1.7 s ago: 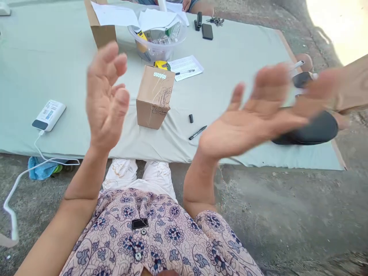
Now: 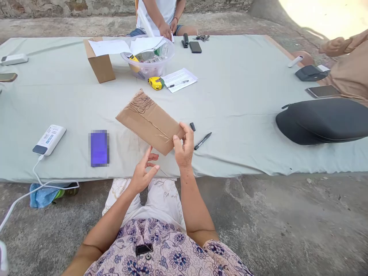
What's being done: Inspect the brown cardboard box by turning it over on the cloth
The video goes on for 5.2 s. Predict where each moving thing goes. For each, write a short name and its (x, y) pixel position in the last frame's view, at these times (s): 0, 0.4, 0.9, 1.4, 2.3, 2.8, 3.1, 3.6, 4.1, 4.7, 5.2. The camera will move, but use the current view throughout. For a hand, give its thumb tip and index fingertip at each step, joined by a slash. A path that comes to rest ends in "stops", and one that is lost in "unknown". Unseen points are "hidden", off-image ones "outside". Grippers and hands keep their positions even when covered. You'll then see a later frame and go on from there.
brown cardboard box with scribbles and sticker: (151, 123) (146, 132) (137, 138) (147, 134) (147, 125) (146, 120) (145, 118) (147, 119) (147, 119) (150, 121) (150, 124)
left hand: (158, 165)/(156, 148) (109, 130)/(97, 109) (125, 125)/(121, 125) (137, 124)/(129, 125) (125, 113)/(122, 104) (124, 120)/(113, 112) (135, 128)/(112, 121) (149, 130)/(114, 123) (133, 131)/(122, 125) (126, 138)/(124, 136) (139, 143)/(122, 131)
right hand: (175, 137)/(179, 123) (171, 140)/(172, 127) (157, 138)/(156, 129) (155, 119)/(164, 124) (167, 124)/(172, 110) (162, 134)/(172, 117) (161, 128)/(170, 115) (153, 127)/(174, 120) (165, 130)/(171, 122) (172, 140)/(177, 134) (170, 141)/(177, 134)

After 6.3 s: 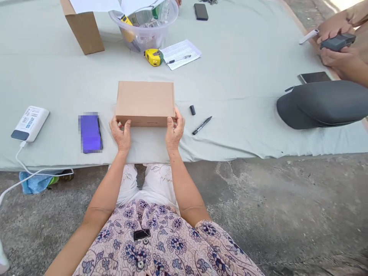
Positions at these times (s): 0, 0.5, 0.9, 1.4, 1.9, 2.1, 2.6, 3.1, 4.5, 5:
brown cardboard box with scribbles and sticker: (145, 103) (147, 105) (148, 112) (148, 114) (145, 114) (145, 114) (145, 113) (154, 107) (154, 100) (153, 101)
left hand: (129, 120)/(119, 115) (123, 122)/(120, 122) (123, 132)/(115, 118) (131, 135)/(112, 118) (131, 136)/(109, 118) (133, 136)/(110, 118) (133, 136)/(110, 118) (139, 137)/(138, 132) (145, 127)/(140, 108) (147, 128)/(141, 109)
right hand: (170, 118)/(173, 110) (169, 128)/(170, 124) (177, 128)/(177, 125) (177, 129)/(178, 126) (157, 131)/(178, 121) (151, 132)/(177, 120) (170, 118)/(177, 123) (175, 125)/(175, 126) (150, 116)/(182, 88) (177, 110)/(174, 97)

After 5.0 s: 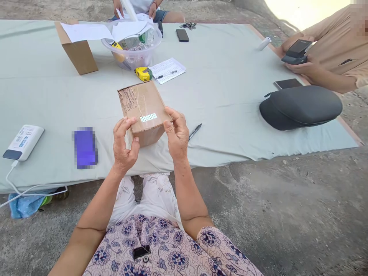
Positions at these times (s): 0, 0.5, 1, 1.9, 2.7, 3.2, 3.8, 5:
brown cardboard box with scribbles and sticker: (143, 113) (144, 116) (140, 117) (140, 119) (137, 118) (132, 112) (130, 111) (134, 110)
left hand: (139, 139)/(132, 121) (142, 133)/(136, 127) (128, 132)/(129, 121) (124, 132)/(122, 113) (111, 121)/(118, 111) (136, 138)/(114, 107) (129, 130)/(127, 116) (117, 122)/(122, 113)
right hand: (166, 121)/(163, 109) (164, 129)/(159, 120) (152, 139)/(149, 128) (164, 124)/(161, 119) (152, 131)/(150, 128) (142, 138)/(130, 125) (144, 124)/(142, 120) (150, 120)/(148, 117)

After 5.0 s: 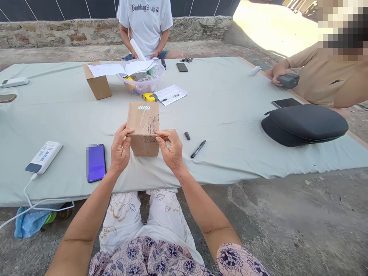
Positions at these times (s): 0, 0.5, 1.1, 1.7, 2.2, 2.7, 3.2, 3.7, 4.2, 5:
brown cardboard box with scribbles and sticker: (144, 128) (149, 126) (149, 129) (152, 133) (140, 150) (139, 150) (145, 147) (144, 148) (143, 145) (146, 145)
black marker pen: (198, 149) (198, 149) (198, 149) (198, 149) (198, 149) (198, 149) (198, 149) (198, 149) (195, 154) (189, 153)
left hand: (129, 138)/(133, 131) (144, 149)/(137, 129) (136, 142)/(138, 135) (137, 157)/(134, 143) (121, 141)/(120, 127) (122, 155)/(115, 149) (139, 161)/(118, 148) (138, 161)/(118, 148) (137, 158)/(118, 147) (141, 159)/(121, 148)
right hand: (158, 137)/(156, 134) (145, 152)/(137, 136) (173, 127)/(170, 123) (159, 129)/(169, 109) (151, 141)/(148, 121) (169, 145)/(168, 131) (158, 137)/(159, 120) (154, 136)/(154, 123) (200, 147)/(194, 139) (180, 150)/(183, 143)

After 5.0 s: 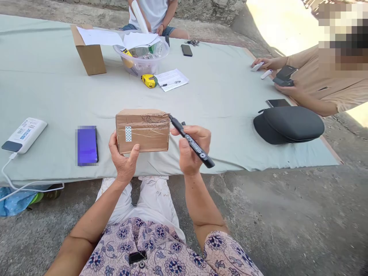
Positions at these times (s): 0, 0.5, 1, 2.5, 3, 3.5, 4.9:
brown cardboard box with scribbles and sticker: (143, 131) (144, 131) (139, 117) (135, 111) stops
black marker pen: (191, 142) (205, 139) (186, 126) (188, 136) stops
smartphone with purple screen: (87, 146) (87, 146) (87, 146) (87, 146) (91, 146) (94, 146) (81, 140)
left hand: (138, 145)/(116, 132) (137, 145)/(117, 131) (135, 136)/(116, 125) (76, 154)/(73, 152) unknown
right hand: (182, 138)/(185, 131) (193, 128)/(189, 132) (180, 126)/(180, 119) (196, 141)/(197, 133) (194, 144)/(197, 135) (160, 157)/(157, 153) (154, 139)/(153, 135)

